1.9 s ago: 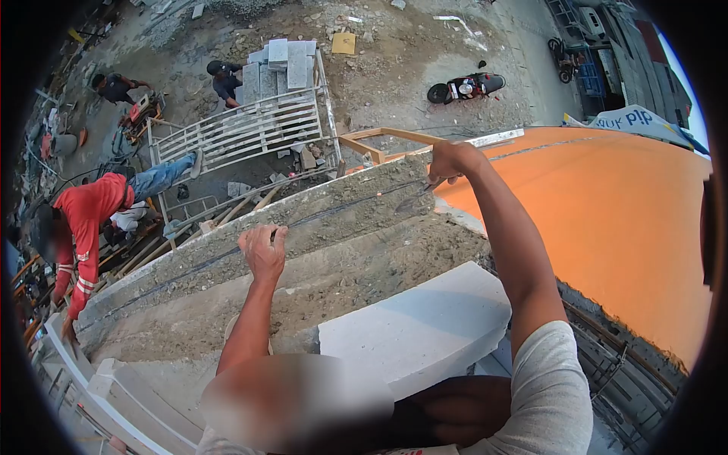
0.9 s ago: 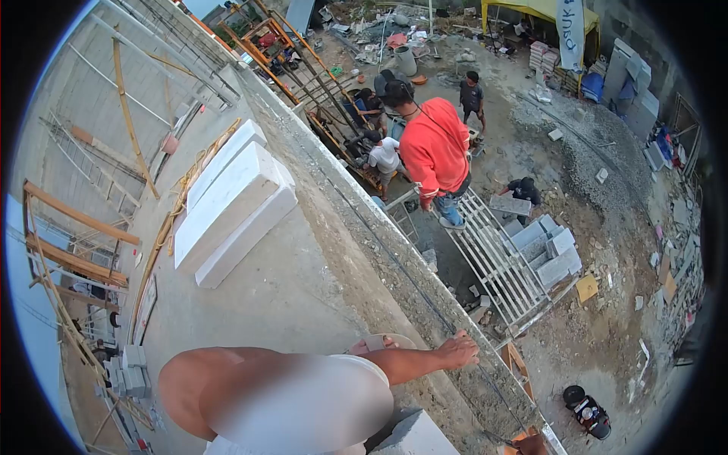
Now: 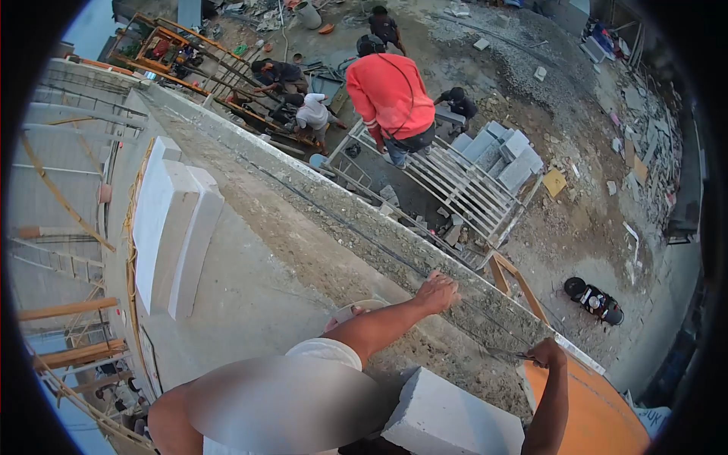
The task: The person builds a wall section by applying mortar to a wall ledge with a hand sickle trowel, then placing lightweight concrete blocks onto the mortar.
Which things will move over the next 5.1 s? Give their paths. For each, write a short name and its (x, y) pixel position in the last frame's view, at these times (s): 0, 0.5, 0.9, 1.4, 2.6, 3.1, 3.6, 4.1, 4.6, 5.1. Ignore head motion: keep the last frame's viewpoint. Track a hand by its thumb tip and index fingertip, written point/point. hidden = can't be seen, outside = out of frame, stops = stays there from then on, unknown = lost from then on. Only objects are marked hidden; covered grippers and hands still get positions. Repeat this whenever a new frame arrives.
right hand: (527, 357)/(530, 362) (528, 354)/(531, 358) (531, 357)/(531, 358) (522, 350)/(523, 354) (525, 348)/(528, 353) (524, 349)/(528, 355) (525, 351)/(530, 358) (525, 352)/(530, 360) (522, 349)/(527, 358) (520, 343)/(528, 352)

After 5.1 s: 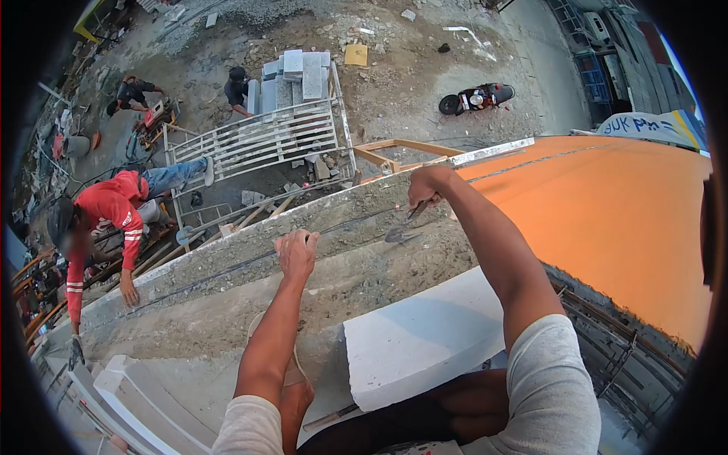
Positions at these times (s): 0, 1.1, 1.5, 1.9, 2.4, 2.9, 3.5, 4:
hand sickle trowel with curved metal blade: (405, 224) (411, 224) (403, 234) (401, 238) (395, 240) (386, 241) (376, 249) (355, 258)
right hand: (411, 211)/(426, 210) (420, 211)/(427, 212) (415, 220)/(421, 221) (420, 227)/(423, 228) (409, 228)/(413, 230) (401, 227)/(404, 228) (390, 232)/(400, 234) (376, 238)/(383, 240)

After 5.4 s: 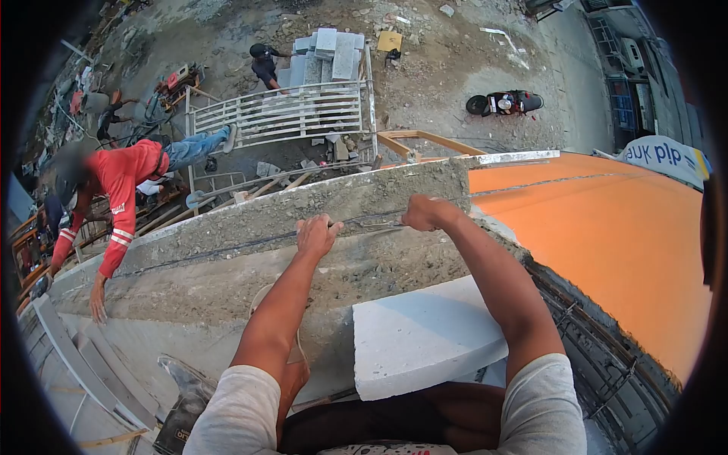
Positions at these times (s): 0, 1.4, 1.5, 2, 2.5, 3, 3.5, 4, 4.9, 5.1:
hand sickle trowel with curved metal blade: (384, 224) (568, 235) (573, 254) (587, 341) (519, 311) (420, 293) (448, 237) (445, 199) (466, 196) (465, 198)
left hand: (340, 224)/(329, 226) (301, 228)/(304, 202) (341, 234)/(340, 208) (417, 296)/(407, 289) (376, 304)/(373, 291) (414, 304)/(433, 271) (433, 254)/(437, 235) (235, 274)/(224, 247) (281, 345)/(284, 315) unknown
right hand: (405, 221)/(421, 222) (570, 267)/(577, 253) (572, 285)/(581, 269) (575, 378)/(593, 352) (532, 341)/(544, 336) (451, 326)/(459, 312) (470, 227)/(464, 223) (448, 134)/(451, 156) (467, 142)/(475, 152) (457, 139)/(464, 150)

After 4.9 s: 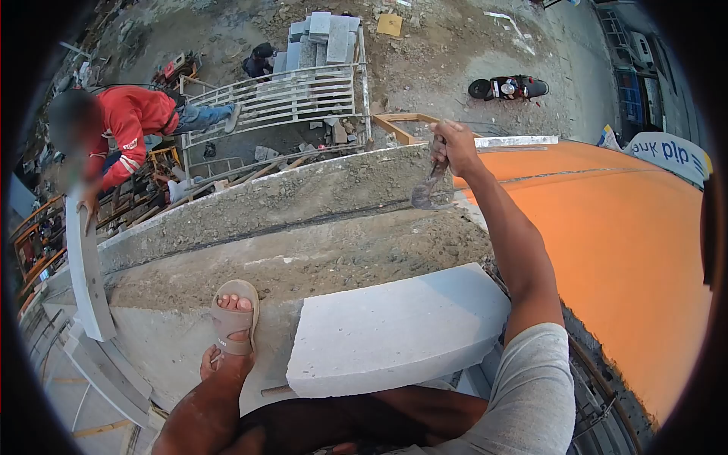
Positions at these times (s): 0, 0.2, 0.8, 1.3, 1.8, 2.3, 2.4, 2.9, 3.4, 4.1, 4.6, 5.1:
hand sickle trowel with curved metal blade: (430, 185) (429, 187) (424, 168) (431, 192) (434, 194) (434, 191) (433, 179) (434, 174) (411, 183) (412, 189) (399, 179) (401, 172)
right hand: (431, 124)/(441, 135) (420, 121)/(429, 133) (427, 116)/(435, 130) (434, 130)/(442, 141) (424, 145)/(427, 154) (430, 133)/(434, 142) (433, 121)/(439, 132) (442, 113)/(450, 127) (412, 132)/(420, 144) (405, 129)/(410, 138) (399, 118)/(403, 128) (406, 114)/(407, 122)

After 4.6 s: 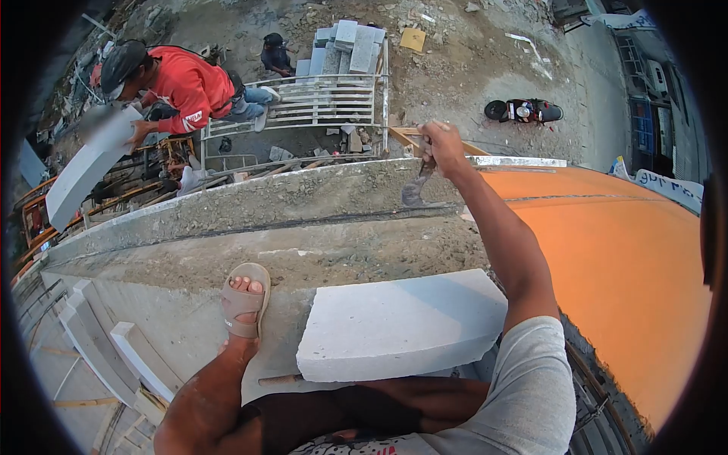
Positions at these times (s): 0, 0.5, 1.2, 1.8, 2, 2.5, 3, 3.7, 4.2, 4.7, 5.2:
hand sickle trowel with curved metal blade: (417, 184) (420, 178) (421, 198) (415, 182) (412, 203) (411, 200) (416, 204) (413, 195) (420, 192) (424, 195) (413, 203)
right hand: (422, 129)/(424, 138) (428, 126)/(429, 133) (420, 137)/(422, 146) (417, 129)/(424, 138) (409, 158)/(413, 164) (414, 149)/(418, 156) (420, 149)/(421, 157) (410, 147)/(415, 154) (419, 148)/(421, 155) (419, 156)/(424, 164) (407, 161)/(411, 168)

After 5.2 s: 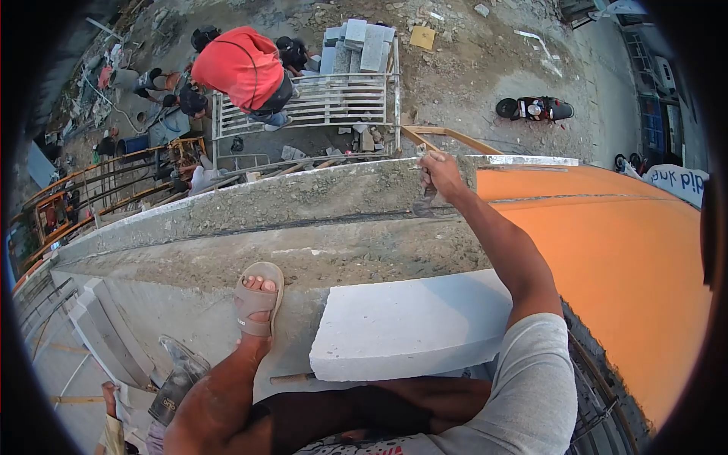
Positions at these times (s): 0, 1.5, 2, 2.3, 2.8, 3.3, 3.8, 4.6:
hand sickle trowel with curved metal blade: (427, 200) (409, 184) (411, 184) (404, 197) (400, 194) (402, 197) stops
right hand: (420, 157)/(424, 164) (410, 134)/(411, 142) (413, 133)/(417, 142) (399, 143)/(399, 150) (396, 145)/(401, 151) (398, 157)/(402, 165) (403, 157)/(406, 165) (406, 146)/(413, 152)

